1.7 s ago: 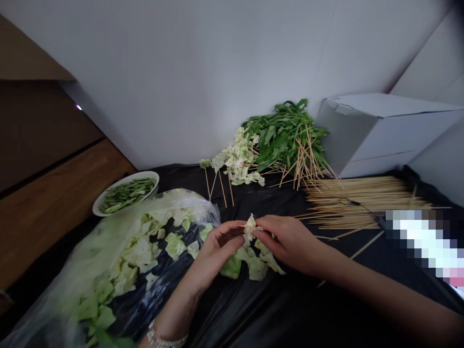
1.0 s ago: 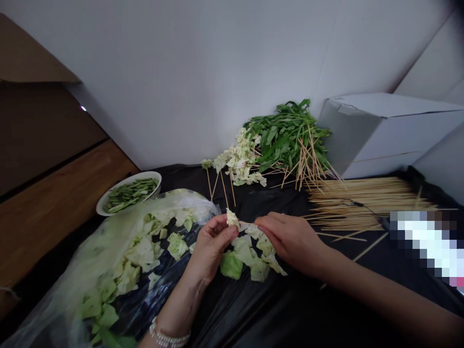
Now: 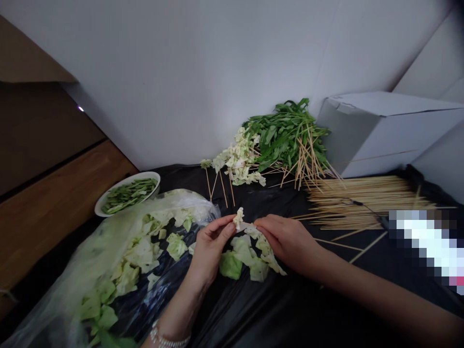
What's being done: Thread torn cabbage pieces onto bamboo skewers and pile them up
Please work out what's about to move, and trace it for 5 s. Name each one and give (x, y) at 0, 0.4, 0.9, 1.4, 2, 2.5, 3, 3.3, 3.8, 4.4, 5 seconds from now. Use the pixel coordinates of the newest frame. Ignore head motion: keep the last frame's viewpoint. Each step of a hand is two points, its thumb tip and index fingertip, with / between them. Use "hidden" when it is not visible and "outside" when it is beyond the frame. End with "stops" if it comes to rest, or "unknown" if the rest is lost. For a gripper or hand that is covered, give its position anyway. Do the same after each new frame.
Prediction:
bamboo skewer: (291, 234) (292, 232) (284, 231) (273, 234) (275, 220) (276, 221) (276, 221) (275, 222) (275, 223) (275, 227) (274, 231)
small crinkled cream cabbage piece: (239, 219) (240, 223) (250, 230) (248, 228) (250, 212) (250, 213) (250, 212) (249, 214) (249, 214) (249, 218) (248, 224)
pale green-white cabbage piece: (242, 248) (242, 248) (242, 248) (242, 248) (242, 248) (243, 248) (230, 223) (229, 219) (223, 220) (213, 213) (217, 214)
left hand: (236, 224)/(235, 217) (240, 230)/(235, 224) (249, 239)/(244, 231) (244, 232)/(240, 227) (240, 239)/(245, 236) (239, 254)/(247, 246) (234, 227)/(230, 217) (225, 218)/(227, 216) (229, 222)/(223, 217) (220, 220)/(209, 216) (225, 220)/(215, 219)
right hand: (261, 229)/(257, 236) (262, 231)/(257, 236) (260, 233)/(258, 242) (261, 235)/(256, 239) (265, 220)/(258, 222) (265, 221)/(258, 224) (264, 221)/(258, 223) (264, 221)/(257, 224) (264, 223)/(257, 227) (262, 227)/(258, 234) (263, 232)/(257, 239)

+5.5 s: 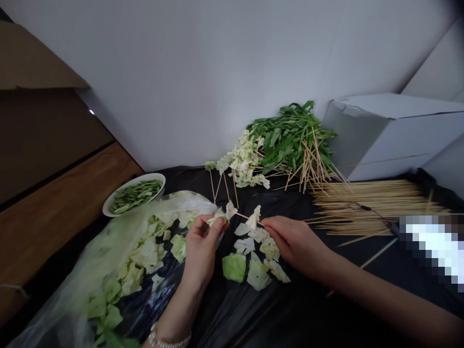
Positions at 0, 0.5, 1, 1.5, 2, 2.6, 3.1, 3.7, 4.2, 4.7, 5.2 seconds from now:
bamboo skewer: (277, 230) (278, 235) (282, 236) (283, 227) (283, 227) (284, 226) (285, 223) (284, 224) (283, 229) stops
pale green-white cabbage piece: (226, 213) (226, 217) (239, 225) (244, 212) (243, 213) (245, 211) (246, 208) (246, 209) (242, 218) stops
left hand: (223, 218)/(216, 220) (224, 219)/(223, 217) (238, 226)/(237, 226) (228, 238)/(234, 214) (241, 234)/(238, 220) (242, 233)/(236, 216) (239, 233)/(238, 213) (235, 227)/(238, 223) (229, 221)/(221, 211) (226, 221)/(220, 215) (221, 218)/(217, 215)
right hand: (267, 230)/(261, 236) (266, 233)/(259, 238) (267, 235)/(260, 242) (271, 224)/(263, 226) (269, 225)/(262, 228) (270, 223)/(262, 223) (273, 220)/(264, 220) (272, 222)/(264, 222) (269, 229)/(261, 231) (269, 229)/(264, 235) (269, 229)/(261, 231)

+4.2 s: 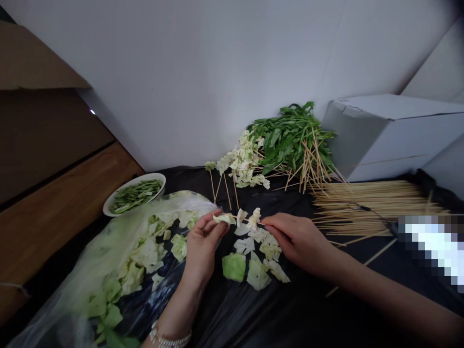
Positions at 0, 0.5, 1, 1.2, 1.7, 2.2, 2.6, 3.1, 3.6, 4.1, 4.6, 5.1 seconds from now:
thin whitish cabbage piece: (244, 246) (244, 246) (244, 246) (244, 246) (244, 246) (244, 246) (247, 244) (233, 224) (224, 214) (226, 218) (229, 222) (237, 224)
left hand: (229, 221)/(221, 211) (226, 221)/(220, 215) (221, 218)/(217, 215) (224, 219)/(220, 216) (232, 223)/(229, 220) (245, 242)/(246, 238) (244, 251)/(247, 240) (234, 225)/(231, 221) (225, 221)/(219, 219) (224, 218)/(223, 216) (228, 221)/(227, 216) (232, 225)/(232, 220)

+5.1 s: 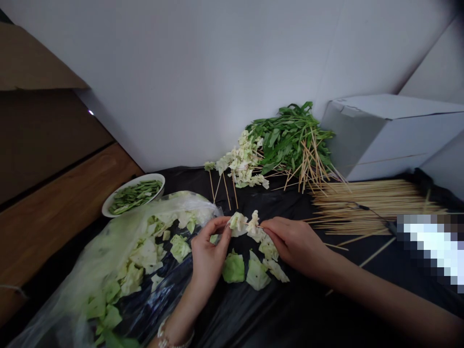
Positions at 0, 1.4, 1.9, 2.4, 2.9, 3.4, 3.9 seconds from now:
bamboo skewer: (284, 233) (288, 224) (286, 227) (282, 232) (282, 233) (278, 233) (265, 235)
small crinkled cream cabbage piece: (253, 222) (258, 212) (257, 216) (254, 222) (254, 221) (252, 220) (240, 221)
thin whitish cabbage piece: (236, 224) (240, 211) (238, 216) (235, 222) (235, 221) (232, 220) (220, 221)
small white cabbage piece: hidden (234, 226) (219, 213) (218, 215) (220, 217) (219, 220) (214, 227)
left hand: (231, 225)/(231, 220) (226, 223)/(225, 225) (215, 219)/(212, 219) (223, 218)/(216, 209) (227, 220)/(224, 214) (224, 220)/(217, 202) (241, 235)/(237, 225)
right hand: (267, 231)/(262, 236) (272, 221)/(266, 224) (270, 224)/(263, 226) (267, 229)/(262, 235) (268, 230)/(260, 233) (266, 230)/(260, 234) (261, 235)/(253, 236)

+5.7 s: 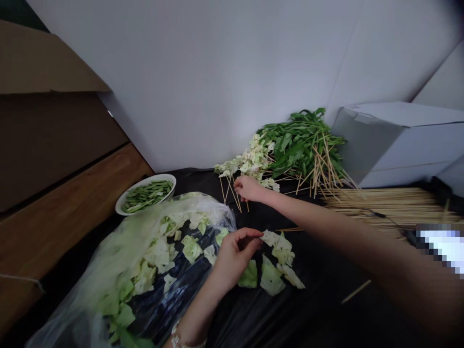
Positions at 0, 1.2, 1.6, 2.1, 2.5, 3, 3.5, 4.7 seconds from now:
bamboo skewer: hidden (309, 217) (306, 223) (307, 223) (301, 227) (303, 229) (313, 238) (321, 230)
large light green cabbage piece: (271, 277) (271, 277) (273, 277) (254, 228) (244, 221) (246, 222) (249, 225) (268, 216)
small light green cabbage piece: hidden hidden hidden (278, 237) (278, 237) (278, 237) (278, 237) (268, 238)
left hand: (262, 241)/(265, 237) (273, 265)/(271, 265) (271, 285)/(268, 271) (258, 233)/(245, 235) (248, 226)/(244, 220) (251, 228)/(249, 221) (251, 232)/(253, 224) (262, 248)/(265, 241)
right hand: (230, 189)/(230, 188) (299, 219)/(293, 221) (299, 224)/(289, 226) (301, 225)/(287, 222) (299, 232)/(284, 225) (297, 232)/(284, 224) (296, 236)/(284, 231) (301, 226)/(291, 221)

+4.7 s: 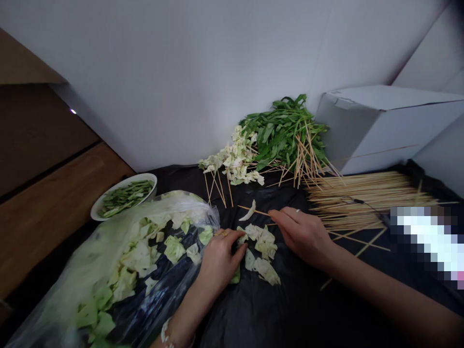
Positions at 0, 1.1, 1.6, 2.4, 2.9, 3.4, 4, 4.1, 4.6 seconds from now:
bamboo skewer: (299, 222) (294, 231) (295, 232) (299, 235) (300, 237) (298, 240) (307, 224) (308, 224) (304, 227)
large light green cabbage piece: (249, 212) (243, 226) (241, 228) (241, 229) (242, 229) (244, 230) (254, 208) (255, 209) (251, 213)
small light green cabbage piece: (242, 236) (224, 221) (226, 222) (228, 222) (234, 223) (241, 228) (252, 207) (253, 208) (248, 212)
pale cream cabbage piece: (254, 232) (254, 232) (254, 232) (254, 232) (254, 232) (254, 232) (254, 232) (254, 236) (228, 226)
left hand: (244, 244)/(247, 236) (233, 227)/(227, 215) (233, 228)/(227, 222) (230, 228)/(229, 222) (234, 231)/(235, 223) (240, 233)/(243, 226) (251, 250)/(257, 229) (250, 249)/(255, 229) (232, 224)/(230, 222)
right hand: (279, 220)/(270, 216) (272, 232)/(264, 225) (271, 233)/(261, 229) (268, 235)/(260, 229) (270, 235)/(260, 230) (271, 237)/(258, 232) (281, 217)/(271, 212) (281, 217)/(271, 213) (280, 220)/(269, 216)

